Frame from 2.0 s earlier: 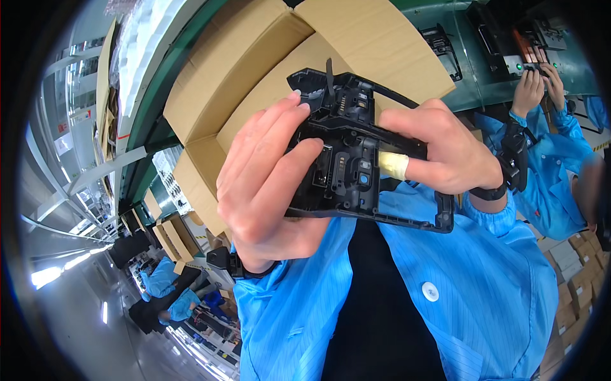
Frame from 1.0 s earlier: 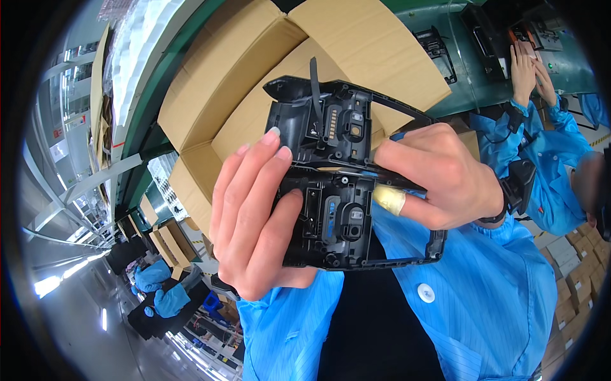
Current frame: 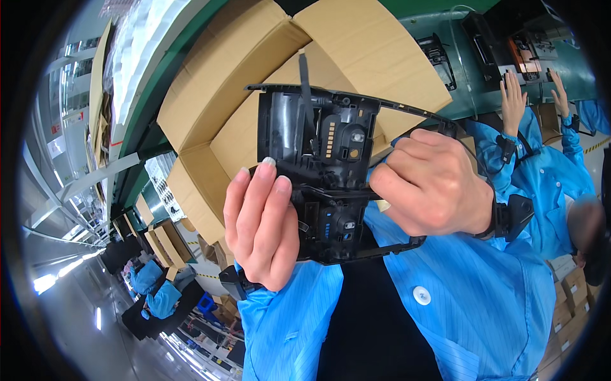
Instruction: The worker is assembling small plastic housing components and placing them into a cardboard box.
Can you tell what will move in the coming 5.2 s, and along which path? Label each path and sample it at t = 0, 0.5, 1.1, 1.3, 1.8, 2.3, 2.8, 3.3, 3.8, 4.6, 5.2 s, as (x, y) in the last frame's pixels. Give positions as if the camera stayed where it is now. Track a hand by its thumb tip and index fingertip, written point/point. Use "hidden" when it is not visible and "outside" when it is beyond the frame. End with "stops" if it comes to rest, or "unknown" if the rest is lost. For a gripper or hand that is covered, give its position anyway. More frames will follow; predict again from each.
black plastic housing: (339, 227) (339, 216) (252, 175) (241, 152) (222, 164) (222, 156) stops
black plastic housing: (339, 140) (313, 143) (223, 168) (224, 181) (209, 233) (286, 237) (355, 192) (371, 211) (294, 182) (228, 144) (228, 146)
left hand: (293, 203)/(287, 203) (304, 228)/(299, 205) (208, 200)/(203, 187) (214, 159)/(212, 148) (202, 161)/(193, 152) (310, 239)/(307, 223) (334, 217)/(343, 198) (334, 224)/(344, 200) (278, 200)/(272, 183) (235, 138)/(231, 120) (268, 140)/(265, 132)
right hand: (391, 194)/(388, 181) (375, 193)/(363, 171) (306, 170)/(317, 168) (314, 181)/(321, 184) (291, 224)/(304, 220) (343, 226)/(348, 225) (373, 212)/(376, 208) (376, 233)/(390, 221) (337, 198)/(342, 202) (344, 139)/(346, 123) (345, 145)/(339, 143)

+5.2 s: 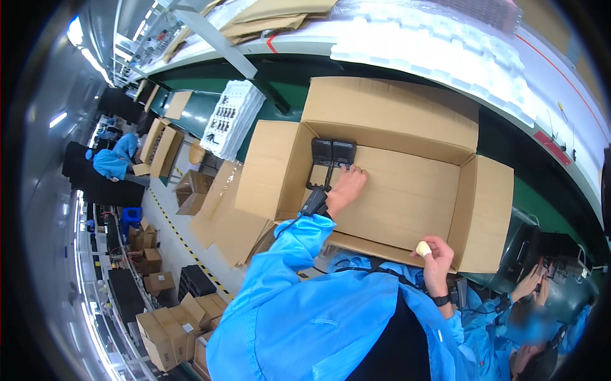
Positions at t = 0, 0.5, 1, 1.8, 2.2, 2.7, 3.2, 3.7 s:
black plastic housing: (342, 162) (365, 168) stops
black plastic housing: hidden hidden hidden (515, 288) (467, 296) (454, 289) (451, 298) (449, 294)
black plastic housing: (496, 233) (496, 233) (496, 233) (523, 277) (529, 279) (519, 279) (514, 290) (510, 293)
left hand: (356, 185)/(360, 176) (421, 254)/(412, 255) (427, 252)/(418, 254) (475, 291)/(503, 282) (473, 286)/(479, 278) (448, 291)/(470, 267) (452, 297)/(468, 279) (449, 291)/(474, 275)
right hand: (424, 246)/(421, 242) (497, 258)/(498, 254) (467, 232)/(469, 233) (503, 298)/(509, 287) (475, 296)/(485, 287) (472, 291)/(481, 281) (467, 300)/(478, 289) (471, 302)/(475, 288)

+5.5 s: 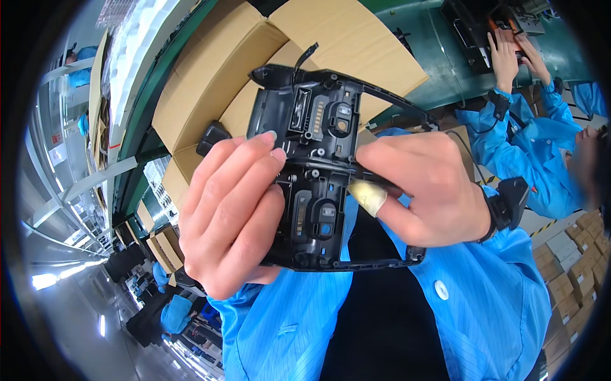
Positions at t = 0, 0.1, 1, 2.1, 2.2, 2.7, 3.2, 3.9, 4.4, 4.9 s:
black plastic housing: (320, 219) (319, 224) (283, 200) (206, 127) stops
black plastic housing: (327, 116) (334, 111) (283, 127) (279, 119) (236, 142) (230, 153) (236, 156) (248, 161) (249, 169) (255, 112)
left hand: (294, 221)/(269, 185) (293, 209)/(274, 195) (261, 238)/(268, 193) (230, 130)/(226, 112) (203, 149)/(225, 112) (220, 139)/(223, 109) (221, 140)/(224, 110) (228, 147)/(219, 123) (273, 181)/(261, 161) (247, 105)/(243, 97)
right hand: (366, 192)/(363, 169) (380, 194)/(379, 179) (344, 183)/(348, 166) (320, 168)/(317, 149) (301, 179)/(289, 159) (310, 199)/(274, 183) (311, 194)/(278, 183) (321, 194)/(314, 185) (323, 172)/(329, 163) (442, 100)/(438, 83)

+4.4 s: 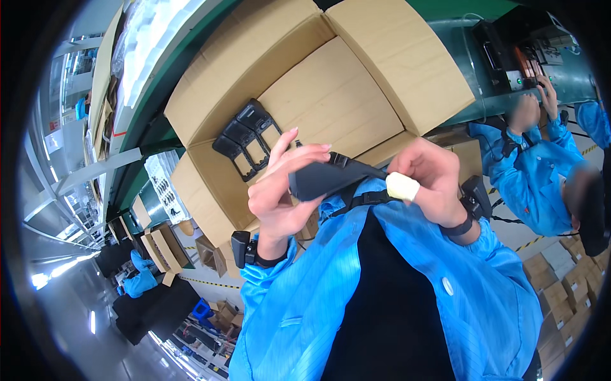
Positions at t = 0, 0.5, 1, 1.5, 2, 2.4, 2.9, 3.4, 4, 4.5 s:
black plastic housing: (336, 176) (288, 111) (287, 112) (300, 105) stops
black plastic housing: hidden hidden hidden hidden (478, 104) (447, 164) (422, 179) (429, 196) (430, 198) (427, 187)
black plastic housing: hidden hidden (423, 61) (421, 65) (476, 89) (474, 104) (440, 105) (454, 112) (466, 115) (446, 114)
left hand: (334, 188)/(325, 166) (276, 102)/(271, 93) (268, 107)/(259, 89) (317, 133)/(315, 126) (344, 136)/(347, 130) (453, 158)/(494, 148) (395, 189)/(418, 158) (404, 196)/(415, 184) (405, 189)/(413, 189) (394, 185)/(411, 169)
right hand: (394, 183)/(400, 175) (477, 121)/(475, 105) (421, 83)/(432, 79) (408, 80)/(416, 79) (478, 127)/(474, 123) (482, 167)/(474, 145) (451, 180)/(446, 152) (463, 188)/(459, 158) (468, 190)/(481, 176) (455, 181)/(452, 153)

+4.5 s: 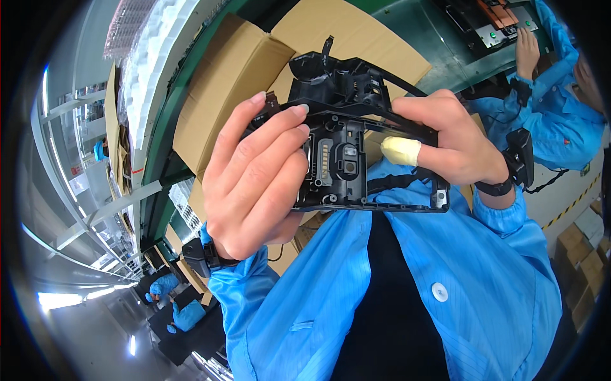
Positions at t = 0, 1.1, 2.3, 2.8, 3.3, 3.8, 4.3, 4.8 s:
black plastic housing: (344, 164) (339, 221) (323, 197) (336, 219) (256, 80) (289, 110) (254, 109) (254, 109)
black plastic housing: (353, 88) (354, 117) (346, 110) (338, 126) (475, 60) (473, 76) (391, 104) (359, 157)
left hand: (295, 168)/(296, 150) (297, 215)/(287, 229) (297, 212)/(296, 212) (301, 256)/(294, 252) (261, 82)/(237, 66) (272, 102)/(272, 76) (283, 116)/(259, 70) (305, 180)/(314, 156)
right hand: (389, 152)/(386, 124) (401, 194)/(410, 167) (410, 172)/(406, 151) (392, 188)/(388, 161) (492, 124)/(464, 111) (478, 151)/(463, 137) (427, 164)/(427, 153) (420, 185)/(418, 180)

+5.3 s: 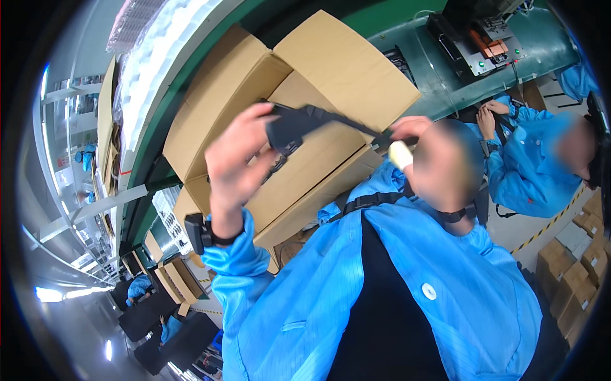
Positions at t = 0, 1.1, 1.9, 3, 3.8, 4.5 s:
black plastic housing: (313, 124) (299, 114) (278, 115) (272, 129) stops
black plastic housing: (399, 65) (399, 65) (399, 65) (346, 186) (317, 210) (318, 212)
left hand: (277, 147)/(281, 127) (276, 108)/(277, 95) (305, 138)/(301, 126) (345, 253)/(326, 178) (321, 241)/(288, 202) (323, 245)/(288, 207)
right hand: (400, 149)/(401, 133) (404, 104)/(405, 103) (376, 93)/(380, 92) (407, 211)/(409, 200) (390, 233)/(384, 211) (389, 231)/(385, 215)

